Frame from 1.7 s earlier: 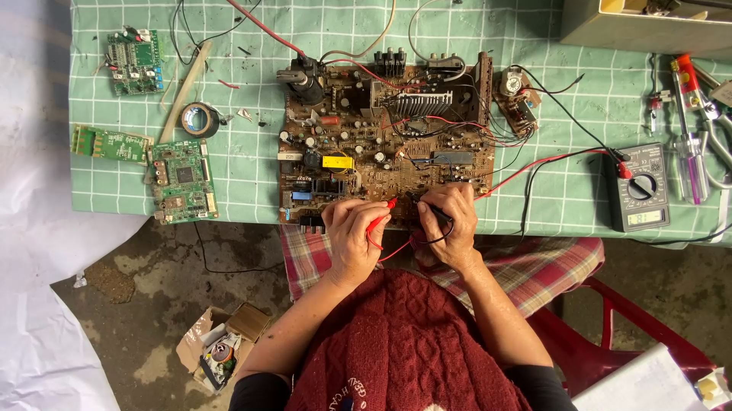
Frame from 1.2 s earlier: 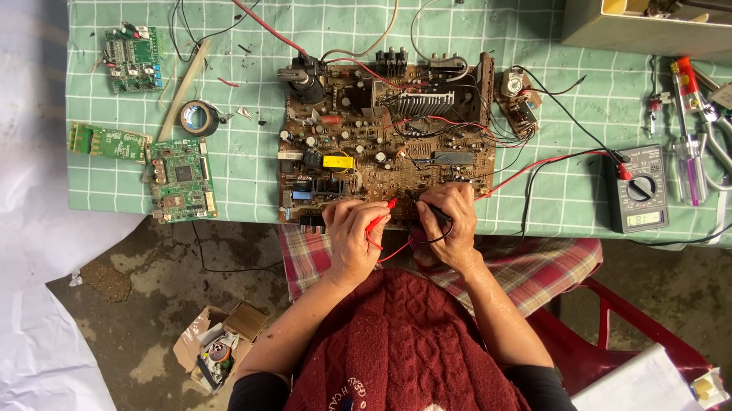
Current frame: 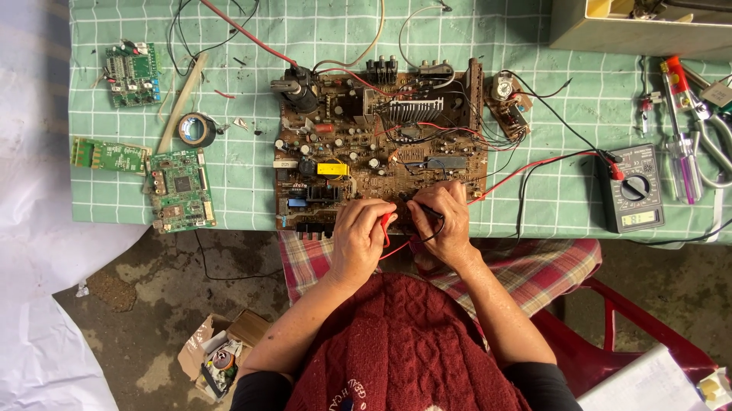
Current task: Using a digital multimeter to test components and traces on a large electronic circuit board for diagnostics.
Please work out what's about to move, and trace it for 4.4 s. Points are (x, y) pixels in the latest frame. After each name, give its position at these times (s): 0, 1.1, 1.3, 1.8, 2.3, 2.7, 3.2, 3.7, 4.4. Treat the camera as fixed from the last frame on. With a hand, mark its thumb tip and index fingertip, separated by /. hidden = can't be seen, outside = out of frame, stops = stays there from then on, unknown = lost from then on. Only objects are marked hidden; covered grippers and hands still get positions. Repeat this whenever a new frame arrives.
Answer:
red multimeter probe: (385, 224) (380, 223) (374, 219) (386, 223) (354, 233) (350, 228) (351, 207) stops
black multimeter probe: (428, 211) (428, 211) (427, 210) (426, 212) (442, 213) (433, 218) (418, 204) (411, 201) (408, 197)
left hand: (392, 215)/(392, 210) (385, 218)/(396, 209) (384, 214)/(393, 208) (395, 218)/(396, 213) (365, 229)/(364, 225) (358, 225)/(357, 218) (359, 203)/(363, 195) stops
right hand: (408, 203)/(413, 201) (407, 203)/(414, 202) (408, 204)/(414, 203) (409, 204)/(417, 203) (422, 205)/(424, 203) (413, 210)/(418, 209) (400, 197)/(404, 191) (395, 194)/(397, 190) (393, 192)/(398, 190)

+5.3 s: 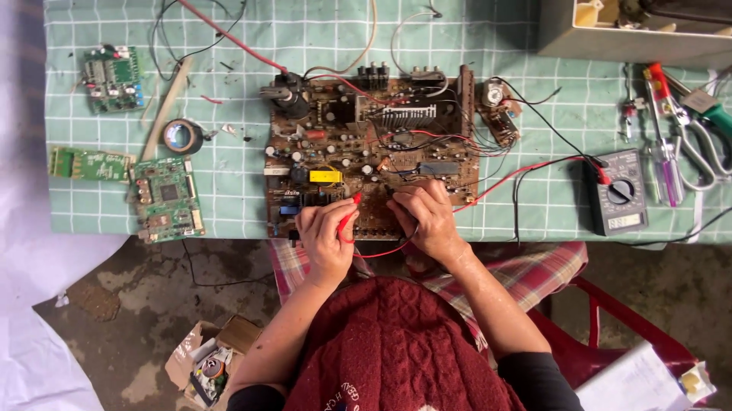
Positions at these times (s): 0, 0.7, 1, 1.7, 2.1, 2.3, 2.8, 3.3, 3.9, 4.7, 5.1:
red multimeter probe: (348, 215) (346, 216) (296, 230) (281, 236) (286, 236) (283, 233) (280, 233) (292, 243) (301, 242) stops
black multimeter probe: (403, 207) (406, 210) (406, 211) (369, 229) (356, 234) (351, 234) stops
left hand: (357, 211)/(356, 208) (356, 213)/(356, 210) (306, 225)/(307, 222) (288, 231)/(287, 229) (293, 230)/(293, 227) (289, 229)/(289, 227) (286, 229)/(286, 229) (298, 237)/(302, 234) (308, 238)/(310, 234) stops
right hand: (389, 202)/(394, 198) (388, 203)/(394, 198) (390, 202)/(395, 198) (351, 227)/(353, 219) (340, 232)/(338, 224) (336, 232)/(333, 225) (333, 233)/(330, 226) (337, 233)/(332, 226) (340, 231)/(333, 225) (336, 234)/(331, 229) (333, 232)/(329, 227)

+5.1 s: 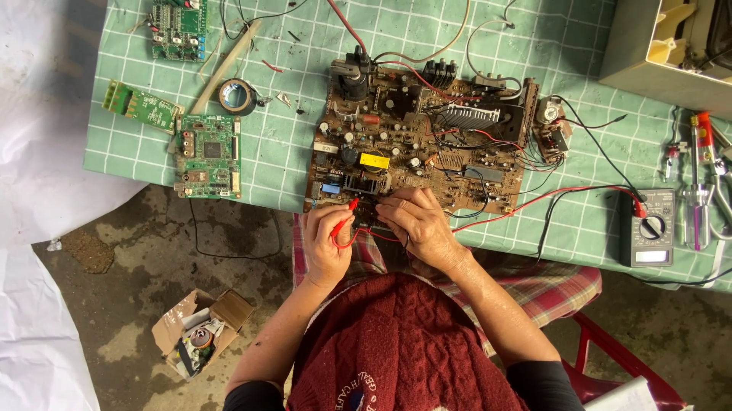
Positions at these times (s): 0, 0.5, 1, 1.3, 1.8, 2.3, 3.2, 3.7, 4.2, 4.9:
red multimeter probe: (344, 220) (346, 219) (344, 217) (347, 218) (347, 219) (339, 222) (305, 217) (306, 216) (307, 215) (312, 214)
black multimeter probe: (395, 221) (390, 224) (388, 223) (387, 224) (386, 223) (390, 224) (420, 207) stops
left hand: (350, 216)/(351, 214) (354, 216)/(351, 214) (350, 213)/(351, 210) (355, 214)/(355, 211) (356, 215)/(357, 209) (345, 217)/(348, 215) (314, 209)/(315, 210) (315, 208)/(316, 209) (319, 206)/(315, 207) (324, 206)/(318, 209)
right hand: (383, 216)/(377, 211) (377, 217)/(374, 211) (377, 220)/(375, 215) (377, 220)/(373, 216) (377, 219)/(372, 215) (378, 218)/(376, 212) (405, 200)/(408, 197) stops

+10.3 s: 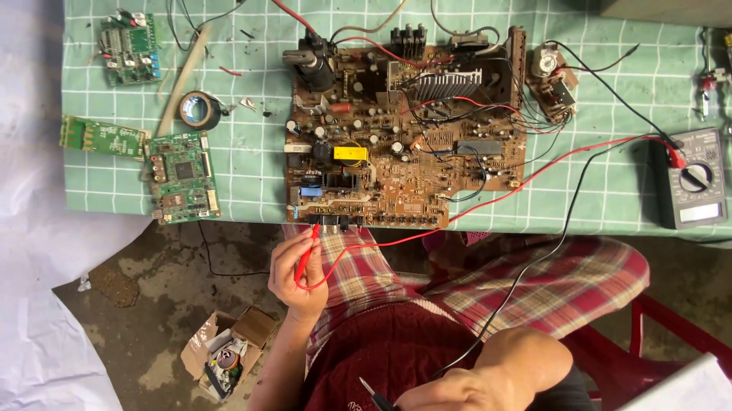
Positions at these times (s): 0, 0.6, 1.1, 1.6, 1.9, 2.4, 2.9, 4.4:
red multimeter probe: (307, 253) (304, 242) (301, 224) (292, 232) (273, 211) (269, 188) (273, 190) (276, 193)
black multimeter probe: hidden (426, 233) (399, 205) (397, 205) (397, 205) (397, 197) (398, 198) (393, 203)
left hand: (319, 246)/(312, 241) (314, 233)/(310, 229) (309, 217)/(309, 213) (300, 224)/(300, 221) (281, 204)/(278, 200) (278, 187)/(278, 178) (281, 188)/(283, 183) (281, 189)/(282, 187)

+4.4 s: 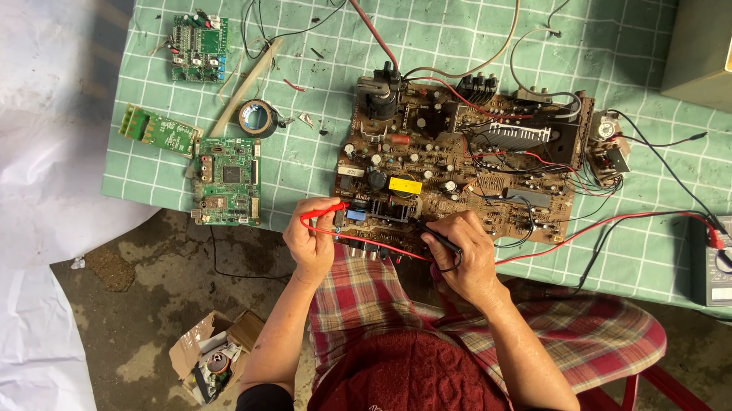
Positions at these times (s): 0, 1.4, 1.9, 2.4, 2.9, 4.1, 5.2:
red multimeter probe: (325, 211) (327, 210) (327, 211) (333, 209) (346, 190) stops
black multimeter probe: (441, 240) (441, 245) (441, 246) (457, 244) (451, 218) stops
left hand: (330, 208)/(331, 206) (335, 207)/(334, 206) (336, 208)/(335, 205) (337, 205)/(340, 200) (352, 189)/(354, 184) stops
right hand: (425, 236)/(429, 228) (424, 236)/(426, 231) (423, 240)/(425, 234) (444, 238)/(439, 229) (441, 212)/(439, 205) stops

